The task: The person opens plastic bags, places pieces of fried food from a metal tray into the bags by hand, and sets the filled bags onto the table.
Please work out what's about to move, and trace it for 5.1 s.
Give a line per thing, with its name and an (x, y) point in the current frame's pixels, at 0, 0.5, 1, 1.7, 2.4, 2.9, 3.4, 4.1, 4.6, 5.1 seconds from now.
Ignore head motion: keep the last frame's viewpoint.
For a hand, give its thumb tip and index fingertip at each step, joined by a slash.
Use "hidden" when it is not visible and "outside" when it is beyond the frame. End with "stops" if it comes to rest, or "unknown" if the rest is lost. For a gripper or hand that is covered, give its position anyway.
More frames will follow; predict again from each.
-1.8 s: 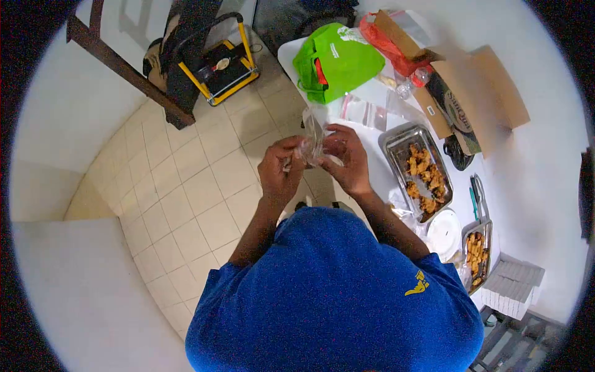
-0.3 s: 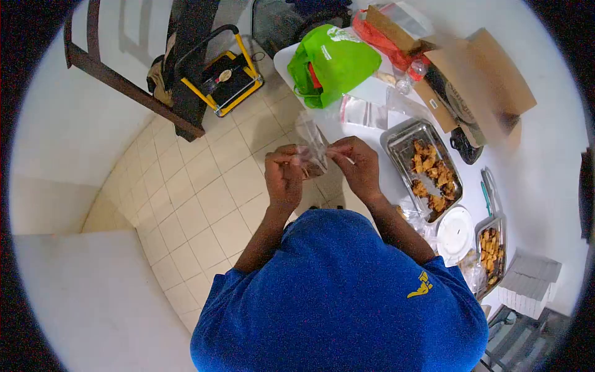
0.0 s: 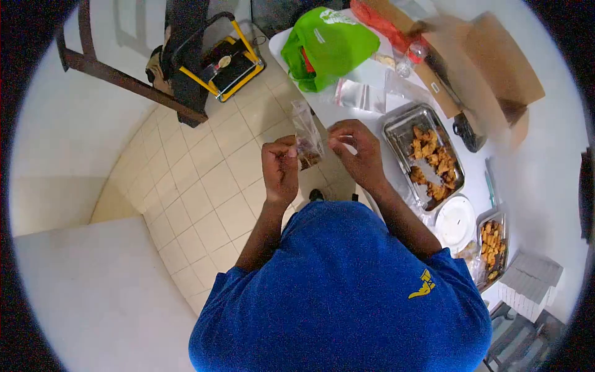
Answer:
clear plastic bag with fried food: (308, 144) (344, 181) (398, 170) (395, 186) (376, 186) (376, 192) (375, 177) (393, 202) (414, 204) (483, 186)
left hand: (294, 150)/(289, 148) (353, 172)/(348, 169) (396, 170)/(392, 157) (395, 185)/(390, 179) (371, 178)/(375, 172) (376, 180)/(379, 182) (394, 168)/(396, 162) (401, 173)/(404, 166) (435, 197)/(439, 189) (358, 185)/(357, 179)
right hand: (332, 143)/(332, 131) (384, 175)/(385, 171) (433, 183)/(433, 180) (429, 198)/(430, 194) (410, 192)/(406, 187) (405, 200)/(400, 193) (386, 197)/(386, 183) (415, 214)/(416, 211) (438, 218)/(437, 212) (494, 188)/(496, 182)

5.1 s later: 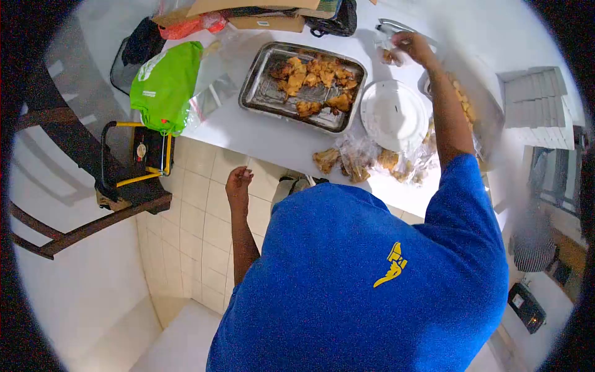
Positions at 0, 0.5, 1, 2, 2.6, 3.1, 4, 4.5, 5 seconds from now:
left hand: (247, 172)/(245, 167) (258, 167)/(257, 162) (332, 156)/(328, 142) (199, 127)/(189, 131) (197, 113)/(200, 111) (210, 121)/(207, 121) (200, 120)/(200, 120) (204, 121)/(203, 122) (208, 130)/(208, 131)
right hand: (397, 44)/(394, 37) (423, 113)/(424, 103) (358, 152)/(362, 142) (331, 122)/(335, 106) (314, 154)/(308, 142) (312, 150)/(305, 137) (309, 163)/(305, 151) (312, 166)/(306, 155) (320, 170)/(313, 159)

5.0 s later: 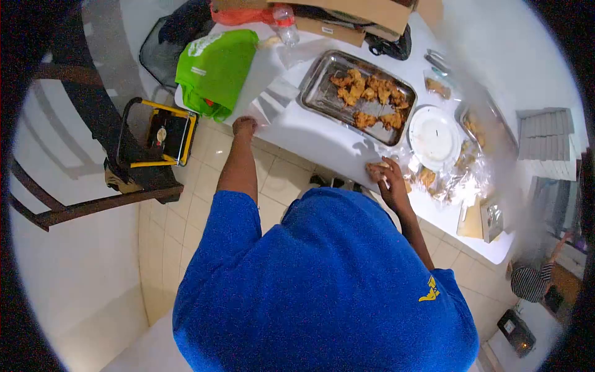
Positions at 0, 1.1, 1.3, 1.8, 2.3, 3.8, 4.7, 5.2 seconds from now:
clear plastic bag: (265, 112) (267, 103) (254, 103) (223, 110) (232, 115) (277, 124) (374, 150) (390, 157)
left hand: (253, 122)/(252, 124) (253, 111)/(251, 113) (239, 113)/(233, 116) (219, 110)/(213, 110) (236, 114)/(231, 118) (260, 134)/(257, 126) (386, 176)/(379, 119) (383, 168)/(399, 134)
right hand: (380, 178)/(376, 167) (349, 180)/(343, 170) (341, 177)/(338, 166) (308, 137)/(305, 124) (239, 131)/(243, 107) (290, 124)/(292, 127) (378, 154)/(377, 150) (380, 159)/(375, 153)

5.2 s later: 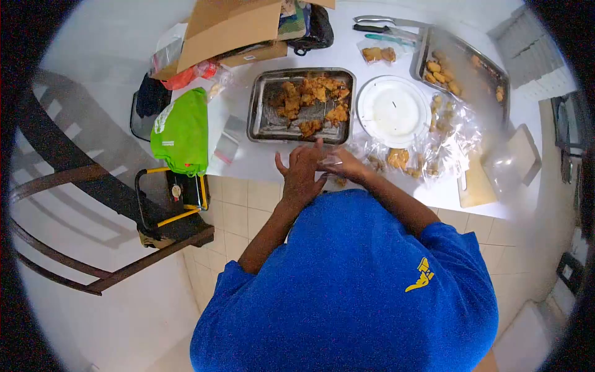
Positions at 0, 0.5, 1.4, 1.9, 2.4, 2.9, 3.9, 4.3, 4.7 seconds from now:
clear plastic bag: (327, 162) (279, 167) (234, 164) (224, 158) (220, 157) (218, 160) (252, 135) (258, 127) (278, 135)
piece of fried chicken: (337, 113) (335, 115) (251, 135) (234, 148) (250, 143) (250, 152) (291, 141) (299, 128) (314, 140)
left hand: (325, 175)/(316, 140) (288, 167)/(259, 150) (248, 164)/(204, 147) (241, 154)/(199, 134) (229, 165)/(226, 117) (220, 167)/(229, 117) (257, 130)/(253, 125) (256, 126)/(252, 105) (273, 133)/(269, 125)
right hand: (316, 169)/(317, 162) (317, 123)/(319, 113) (230, 149)/(207, 143) (209, 158)/(191, 155) (230, 152)/(212, 149) (213, 158)/(208, 154) (251, 140)/(249, 129) (262, 128)/(259, 120) (288, 146)/(271, 125)

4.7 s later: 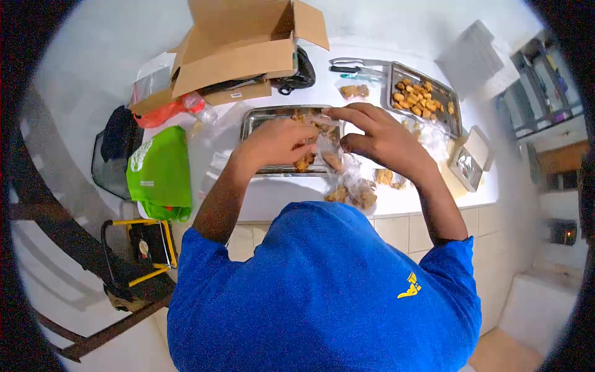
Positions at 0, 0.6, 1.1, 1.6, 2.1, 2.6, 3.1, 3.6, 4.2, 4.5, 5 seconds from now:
clear plastic bag: (328, 146) (292, 175) (282, 180) (282, 178) (282, 180) (286, 182) (287, 179) (288, 182) (345, 103) (350, 101) (350, 101)
piece of fried chicken: (332, 161) (293, 187) (291, 188) (289, 188) (287, 188) (289, 190) (290, 189) (290, 190) (345, 107) (349, 103) (349, 103)
left hand: (312, 149)/(306, 143) (269, 187)/(267, 180) (270, 186)/(257, 173) (264, 175)/(260, 172) (259, 176)/(261, 177) (267, 177)/(268, 177) (270, 177)/(269, 171) (278, 180)/(272, 176) (224, 201)/(210, 204) (218, 202)/(204, 210) (210, 199)/(209, 199)
right hand: (353, 150)/(338, 132) (314, 181)/(310, 171) (294, 181)/(289, 165) (286, 171)/(283, 153) (294, 180)/(288, 166) (294, 172)/(296, 170) (296, 169)/(292, 167) (290, 170)/(289, 168) (351, 99)/(345, 93) (374, 86)/(375, 79) (365, 160)/(358, 155)

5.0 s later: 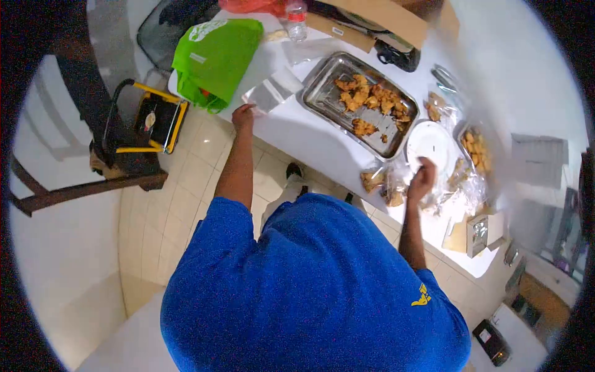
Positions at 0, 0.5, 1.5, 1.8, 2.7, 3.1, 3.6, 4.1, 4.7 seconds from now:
clear plastic bag: hidden (271, 95) (263, 96) (220, 112) (299, 92) (295, 111) (268, 129) (259, 129) (269, 133)
left hand: (252, 107)/(251, 106) (261, 107)/(253, 105) (240, 103)/(240, 104) (219, 120)/(212, 116) (243, 114)/(246, 111) (250, 119)/(247, 118) (247, 120)/(243, 116) (251, 118)/(254, 115) (261, 117)/(263, 113)
right hand: (422, 169)/(420, 161) (359, 163)/(352, 156) (326, 149)/(320, 143) (300, 140)/(302, 131) (296, 105)/(295, 101) (309, 122)/(310, 117) (304, 146)/(297, 145) (259, 132)/(265, 123) (272, 131)/(276, 129)

